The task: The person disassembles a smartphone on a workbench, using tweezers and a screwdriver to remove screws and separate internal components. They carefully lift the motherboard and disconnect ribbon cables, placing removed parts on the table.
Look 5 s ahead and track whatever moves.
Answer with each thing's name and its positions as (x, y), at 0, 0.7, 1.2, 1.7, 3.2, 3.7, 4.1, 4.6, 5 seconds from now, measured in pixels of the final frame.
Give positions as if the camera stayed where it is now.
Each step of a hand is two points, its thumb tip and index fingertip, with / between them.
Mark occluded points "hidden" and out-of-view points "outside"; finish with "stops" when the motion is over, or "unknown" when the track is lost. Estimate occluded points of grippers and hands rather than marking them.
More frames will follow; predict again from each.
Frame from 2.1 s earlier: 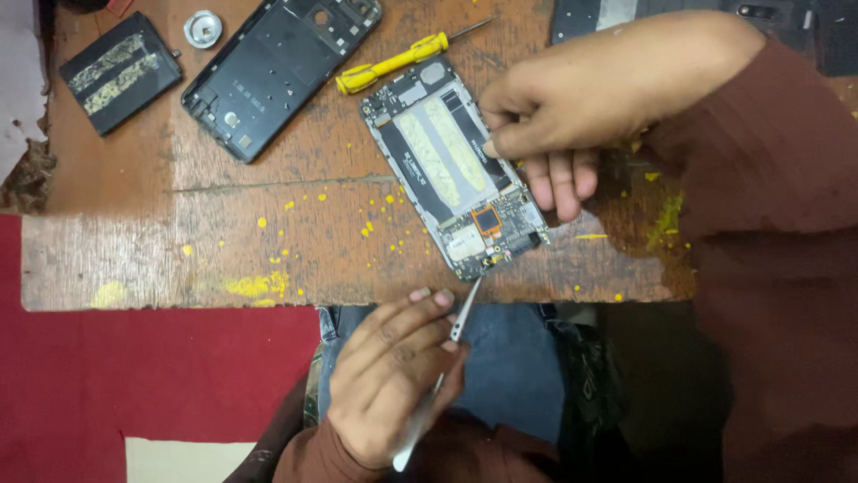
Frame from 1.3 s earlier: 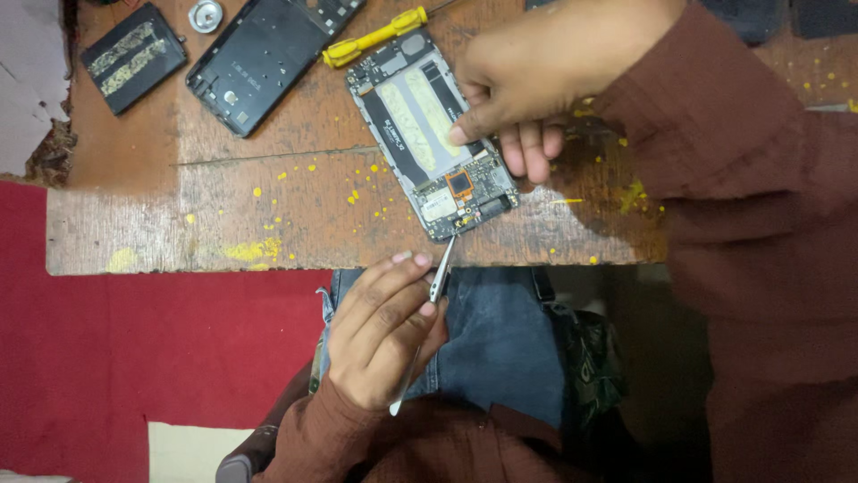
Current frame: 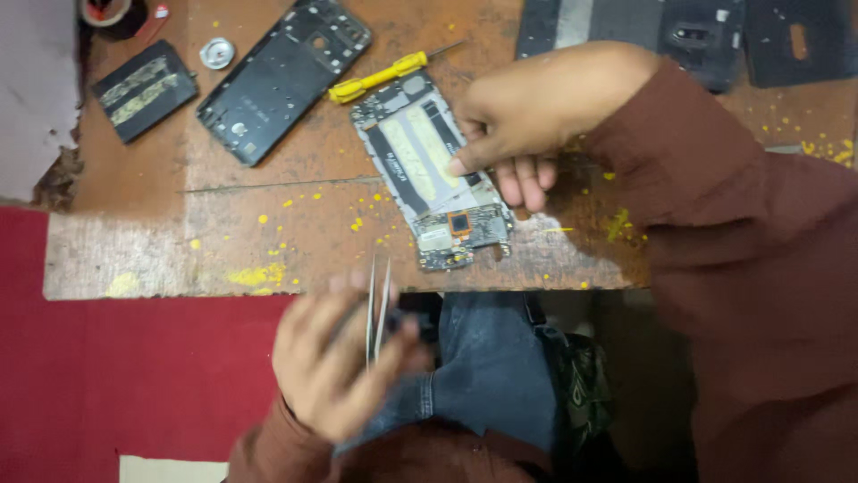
metal tweezers: (377, 329) (323, 167) (299, 28) (319, 29) (199, 196) (181, 236) (217, 223) (166, 204) outside
phone motherboard: (464, 235) (453, 172) (426, 48) (442, 49) (306, 170) (273, 220) (282, 215) (260, 220) (238, 226)
opened smartphone chassis: (428, 161) (428, 161) (428, 161) (428, 161) (428, 161) (432, 190) (467, 188) (463, 196) (453, 192)
left hand: (430, 339)/(410, 314) (365, 173)/(371, 155) (350, 38)/(365, 22) (373, 30)/(373, 27) (252, 187)/(254, 159) (227, 236)/(203, 214) (267, 256)/(245, 214) (212, 246)/(220, 182) (328, 9)/outside
right hand: (450, 163)/(488, 171) (423, 124)/(472, 138) (411, 5)/(412, 25) (428, 60)/(423, 39) (439, 112)/(470, 102) (438, 153)/(435, 106) (449, 163)/(415, 149) (457, 170)/(429, 156) (471, 169)/(456, 158)

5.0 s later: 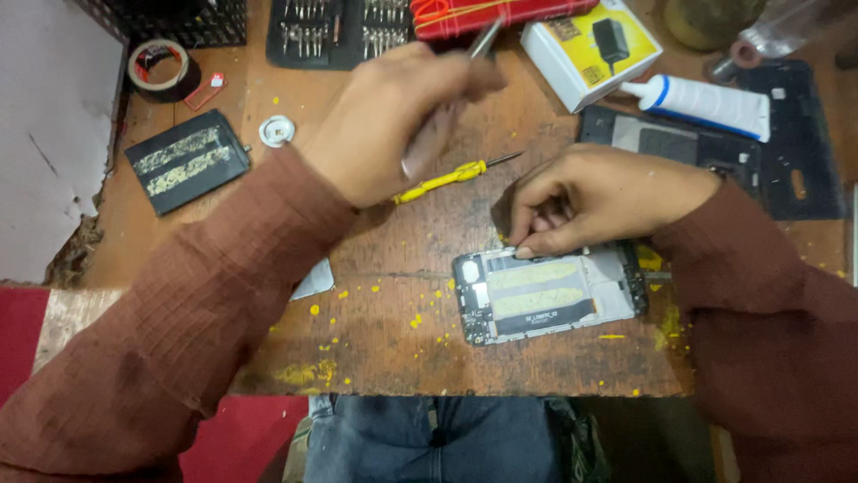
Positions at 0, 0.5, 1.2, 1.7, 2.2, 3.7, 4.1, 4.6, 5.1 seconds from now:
metal tweezers: (446, 107) (472, 116) (603, 79) (655, 95) (522, 170) (550, 186) stops
yellow screwdriver: (452, 177) hidden hidden (443, 113) (449, 171) (499, 130) (498, 165) stops
left hand: (458, 126)/(501, 75) (463, 153)/(488, 85) (457, 176)/(507, 131) (440, 80)/(448, 34) (479, 238)/(500, 237) (488, 179)/(486, 64) (478, 203)/(532, 84) (472, 199)/(523, 83) (469, 199)/(526, 94)
right hand: (531, 257)/(513, 245) (515, 206)/(495, 168) (603, 72)/(587, 144) (594, 101)/(605, 183) (518, 235)/(477, 134) (527, 258)/(506, 202) (517, 264)/(508, 208) (513, 264)/(498, 208) (517, 262)/(517, 208)

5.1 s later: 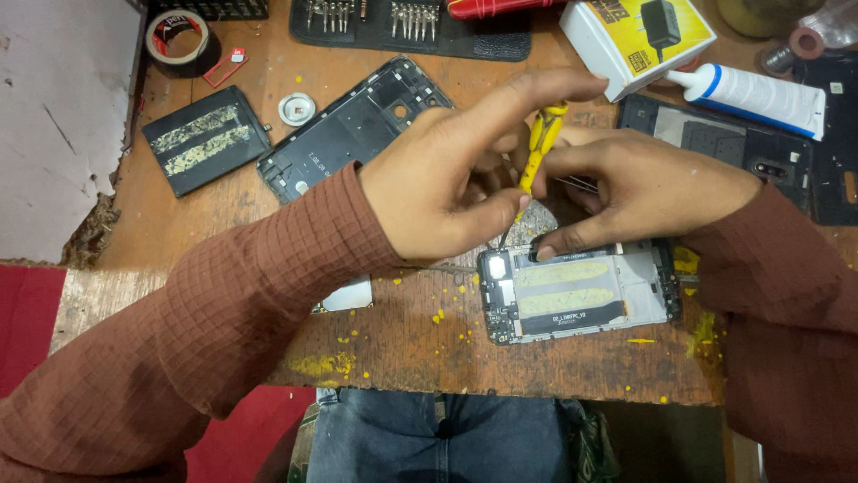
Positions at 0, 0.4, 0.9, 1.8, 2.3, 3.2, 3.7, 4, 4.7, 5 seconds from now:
metal tweezers: (576, 182) (580, 184) (581, 185) (582, 185) (522, 152) (560, 174) (581, 187) (579, 184) (586, 191) (579, 184)
yellow screwdriver: (535, 161) (542, 185) (569, 215) (544, 197) (552, 226) (536, 171) (553, 179) (529, 204) (551, 201) (533, 205)
left hand: (495, 193)/(572, 75) (532, 197)/(595, 127) (570, 247)/(615, 186) (551, 242)/(556, 168) (559, 261)/(585, 225) (540, 195)/(595, 132) (540, 213)/(593, 129) (542, 227)/(596, 141) (521, 204)/(613, 152) (541, 224)/(585, 154)
right hand: (539, 261)/(541, 202) (538, 258)/(539, 208) (556, 253)/(540, 191) (542, 257)/(522, 195) (548, 261)/(515, 203) (554, 249)/(557, 195) (538, 258)/(512, 192) (546, 244)/(550, 201) (533, 251)/(538, 195) (541, 249)/(528, 196)

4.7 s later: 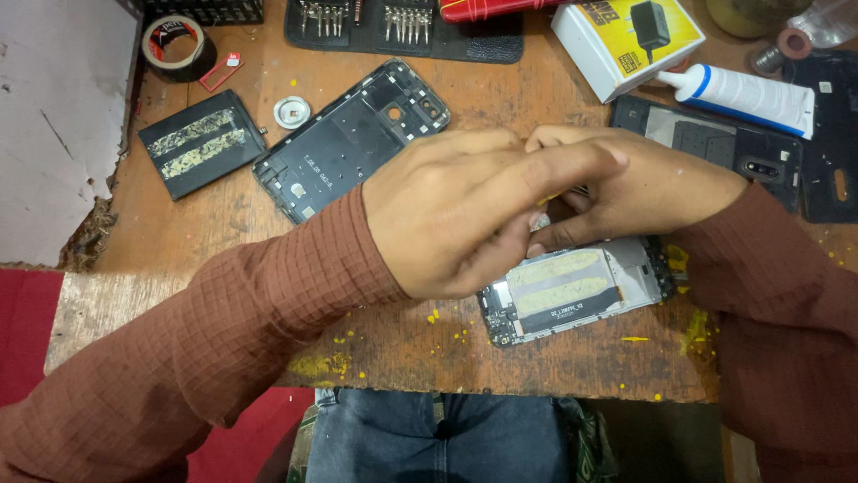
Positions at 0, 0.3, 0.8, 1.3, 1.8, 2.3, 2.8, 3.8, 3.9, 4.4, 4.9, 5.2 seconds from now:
metal tweezers: (579, 190) (573, 184) (573, 183) (577, 186) (580, 189) (565, 182) (557, 154) (570, 164) (570, 163) (577, 168) hidden hidden
opened smartphone chassis: (574, 282) (574, 282) (574, 282) (574, 282) (574, 282) (574, 282) (550, 253) (554, 252) stops
yellow screwdriver: (543, 201) (525, 206) (532, 190) (550, 197) (548, 190) (512, 143) (487, 118) (522, 159) (523, 159) (536, 179) (493, 187) (504, 177)
left hand: (514, 205)/(601, 153) (533, 224)/(574, 155) (553, 234)/(571, 148) (539, 230)/(580, 148) (542, 220)/(570, 123) (514, 172)/(543, 86) (488, 143)/(510, 69) (527, 184)/(553, 121) (525, 183)/(557, 116) (528, 202)/(584, 145) (569, 236)/(557, 156) (494, 207)/(557, 166)
right hand: (528, 251)/(533, 196) (536, 248)/(523, 197) (541, 254)/(509, 182) (549, 247)/(515, 187) (541, 251)/(520, 202) (535, 252)/(525, 199) (531, 220)/(502, 165) (540, 213)/(542, 189) (541, 214)/(538, 188) (537, 212)/(524, 170) (549, 219)/(536, 190) (541, 220)/(548, 195)

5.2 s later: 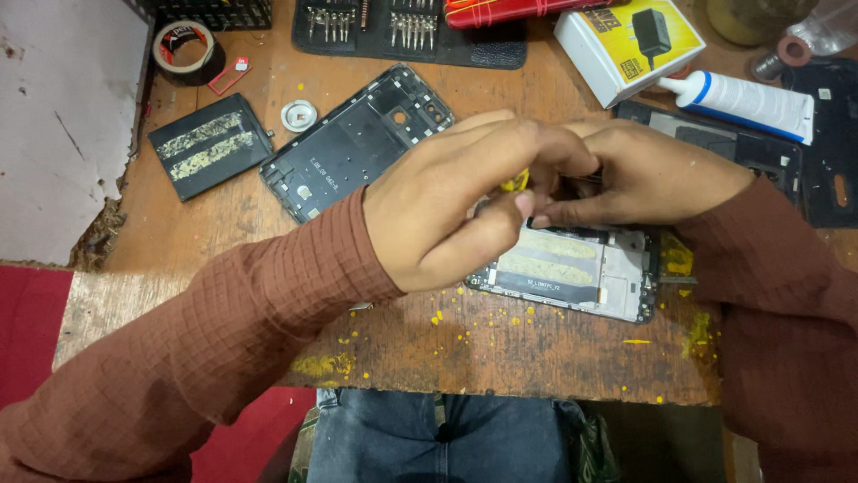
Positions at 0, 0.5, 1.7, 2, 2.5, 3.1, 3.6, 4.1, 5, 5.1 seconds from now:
yellow screwdriver: (515, 181) (554, 219) (563, 212) (546, 218) (556, 200) (562, 214) (562, 214) (563, 214) (556, 248) (565, 249)
left hand: (504, 210)/(567, 171) (561, 243)/(601, 198) (556, 241)/(595, 189) (553, 252)/(595, 200) (566, 244)/(586, 158) (566, 252)/(605, 182) (569, 252)/(603, 181) (566, 253)/(601, 183) (583, 306)/(558, 234) (592, 311)/(575, 229)
right hand: (546, 226)/(553, 202) (561, 240)/(549, 208) (557, 236)/(539, 199) (563, 231)/(544, 199) (559, 227)/(531, 178) (567, 239)/(543, 203) (568, 238)/(547, 204) (567, 237)/(545, 205) stops

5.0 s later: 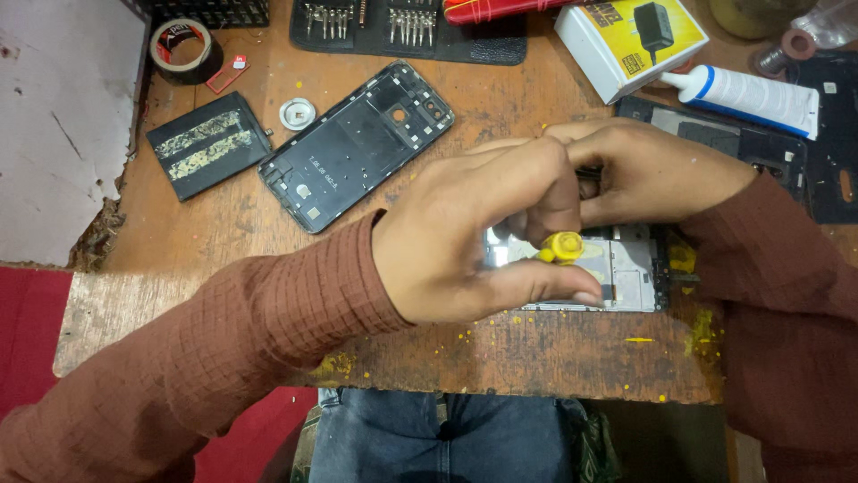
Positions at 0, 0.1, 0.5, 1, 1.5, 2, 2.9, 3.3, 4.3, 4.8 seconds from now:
metal tweezers: hidden hidden hidden (524, 158) (526, 157) (533, 158) (505, 153) (509, 153) (552, 165) (575, 171)
yellow screwdriver: (558, 250) (566, 251) (558, 226) (552, 219) (561, 239) (542, 226) (545, 212) (555, 212) (558, 196) (541, 139)
left hand: (585, 309)/(559, 235) (594, 315)/(577, 230) (576, 279)/(613, 197) (576, 256)/(627, 169) (564, 288)/(621, 196) (563, 256)/(603, 176) (555, 262)/(599, 151) (534, 243)/(600, 158) (550, 234)/(596, 128) (513, 173)/(553, 68)
right hand: (559, 230)/(542, 200) (561, 236)/(541, 202) (571, 238)/(537, 201) (560, 229)/(542, 200) (559, 230)/(540, 196) (557, 227)/(540, 203) (555, 227)/(528, 189) (558, 235)/(537, 196) (554, 225)/(538, 173) (542, 233)/(530, 198)

